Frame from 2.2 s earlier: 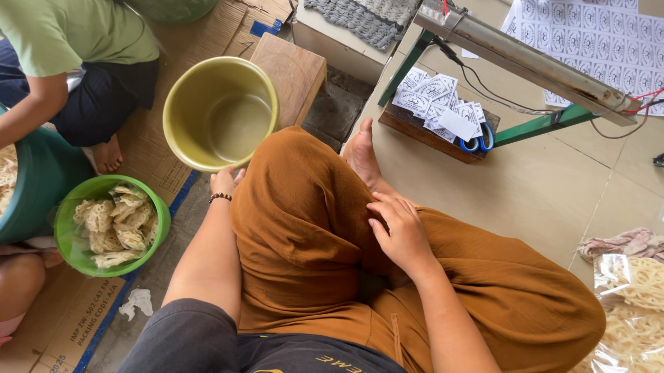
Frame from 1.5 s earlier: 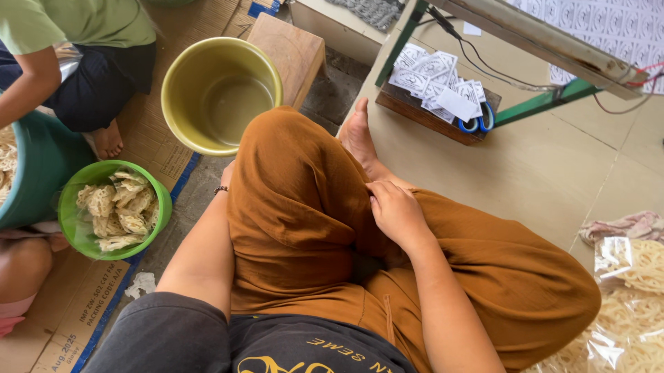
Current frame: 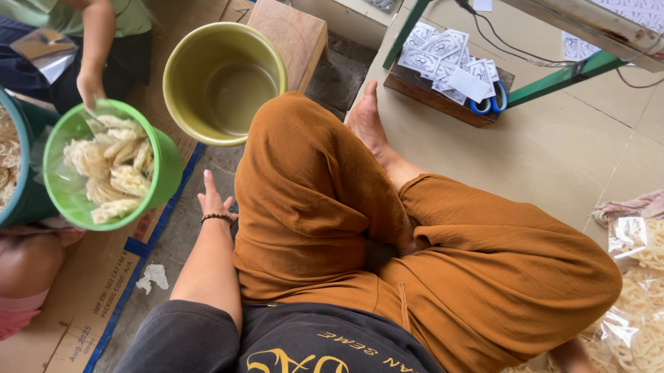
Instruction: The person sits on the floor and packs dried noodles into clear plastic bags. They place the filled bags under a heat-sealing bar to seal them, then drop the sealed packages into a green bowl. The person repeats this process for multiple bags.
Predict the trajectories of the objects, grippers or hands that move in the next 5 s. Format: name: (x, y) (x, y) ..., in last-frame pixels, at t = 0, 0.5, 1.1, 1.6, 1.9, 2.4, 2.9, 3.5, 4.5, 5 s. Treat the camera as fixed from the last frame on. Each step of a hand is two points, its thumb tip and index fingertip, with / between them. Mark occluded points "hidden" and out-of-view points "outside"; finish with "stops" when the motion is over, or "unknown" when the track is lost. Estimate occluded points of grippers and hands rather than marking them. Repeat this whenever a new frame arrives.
bright green plastic bowl: (109, 166) (109, 166) (140, 73) (184, 2) (339, 16) outside outside (637, 127) (653, 124) (653, 124)
clear bag of dried noodles: hidden hidden hidden hidden hidden hidden hidden hidden (599, 155) (482, 139)
left hand: (208, 171)/(201, 197) (103, 176)/(117, 179) (150, 147)/(153, 135) (174, 131)/(132, 109) (258, 184)/(241, 155) (481, 257)/(470, 139) (426, 221)/(439, 197) (424, 220)/(435, 198) (508, 155)/(527, 104) (484, 147)/(477, 130)
right hand: (539, 273)/(544, 264) (615, 231)/(622, 208) (527, 214)/(522, 196) (521, 213)/(515, 191) (577, 222)/(587, 137) outside outside (603, 198)/(599, 208) outside (531, 127)/(551, 99)

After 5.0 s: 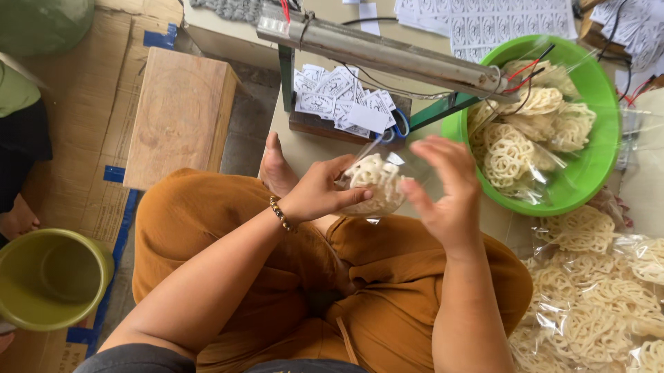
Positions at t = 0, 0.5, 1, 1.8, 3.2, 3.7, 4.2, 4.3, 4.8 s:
clear bag of dried noodles: (371, 184) (368, 200) (349, 207) (349, 178) (349, 176) (367, 163) (388, 134) (388, 133) (388, 127)
left hand: (372, 195)/(367, 174) (378, 198)/(377, 179) (370, 186)/(367, 179) (326, 142)/(339, 125) (313, 137)/(321, 132) (326, 145)/(325, 144) (359, 69)/(361, 75) (357, 67)/(358, 73) (356, 61)/(351, 72)
right hand: (400, 179)/(413, 148) (381, 180)/(377, 180) (375, 194)/(374, 194) (413, 159)/(409, 162) (413, 166)/(420, 165) (420, 160)/(420, 164) (459, 96)/(462, 101) (459, 94)/(459, 99) (461, 94)/(455, 101)

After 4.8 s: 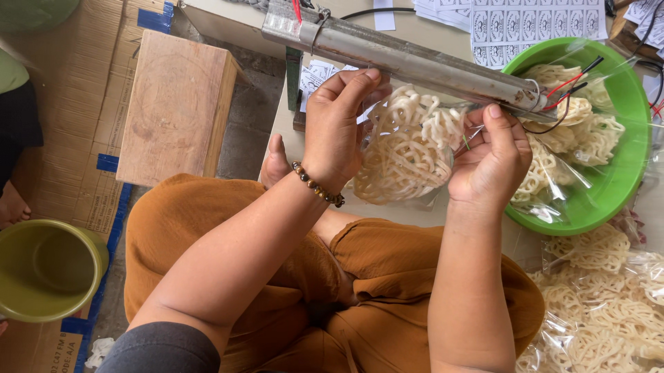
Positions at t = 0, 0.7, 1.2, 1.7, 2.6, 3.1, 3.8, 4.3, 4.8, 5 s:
clear bag of dried noodles: (407, 145) (397, 162) (399, 155) (400, 154) (398, 152) (415, 200) (389, 183) (413, 232) (449, 351) (434, 266)
left hand: (376, 72)/(370, 83) (374, 82)/(375, 91) (377, 72)/(380, 80) (379, 70)/(380, 83) (361, 75)/(363, 86) (395, 172)/(394, 173) (313, 120)/(318, 125) (387, 233)/(374, 191) outside/(390, 340) (395, 353)/(396, 228)
right hand: (490, 112)/(483, 119) (485, 132)/(483, 142) (485, 122)/(483, 128) (487, 121)/(486, 128) (483, 113)/(482, 122) (468, 187)/(455, 180) (552, 185)/(524, 191) (384, 262)/(442, 213) (477, 355)/(433, 276) (525, 334)/(455, 261)

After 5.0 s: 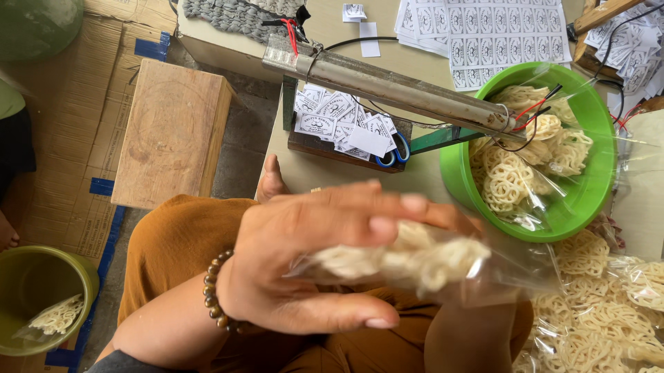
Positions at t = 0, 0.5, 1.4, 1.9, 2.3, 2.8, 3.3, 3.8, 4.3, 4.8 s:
clear bag of dried noodles: (536, 126) (536, 126) (624, 169) (410, 334) (394, 272) (381, 214) (364, 196) (370, 177) (375, 178) (381, 184)
left hand: (390, 334)/(386, 225) (246, 82)/(209, 25) (300, 131)/(293, 87) (399, 352)/(410, 270) (374, 271)/(398, 212) (373, 166)/(372, 170) (328, 153)/(329, 147) (336, 153)/(347, 136) (333, 149)/(335, 153) (355, 115)/(354, 122)
right hand: (502, 320)/(439, 259) outside outside outside/(591, 306) (481, 219)/(458, 204) (466, 189)/(454, 187) (446, 183)/(460, 178) (437, 184)/(446, 176) (437, 178)/(437, 180) (462, 143)/(462, 144)

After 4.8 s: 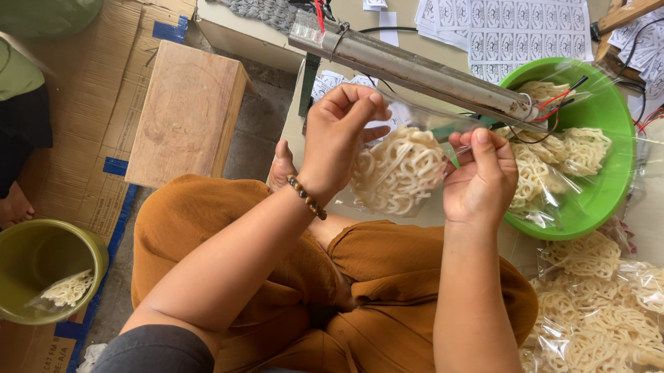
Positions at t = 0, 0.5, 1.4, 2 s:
left hand: (378, 97)/(376, 104) (381, 79)/(378, 88) (380, 77)/(377, 86) (372, 77)/(371, 85)
right hand: (482, 132)/(482, 134) (480, 121)/(481, 125) (480, 119)/(481, 123) (475, 117)/(475, 120)

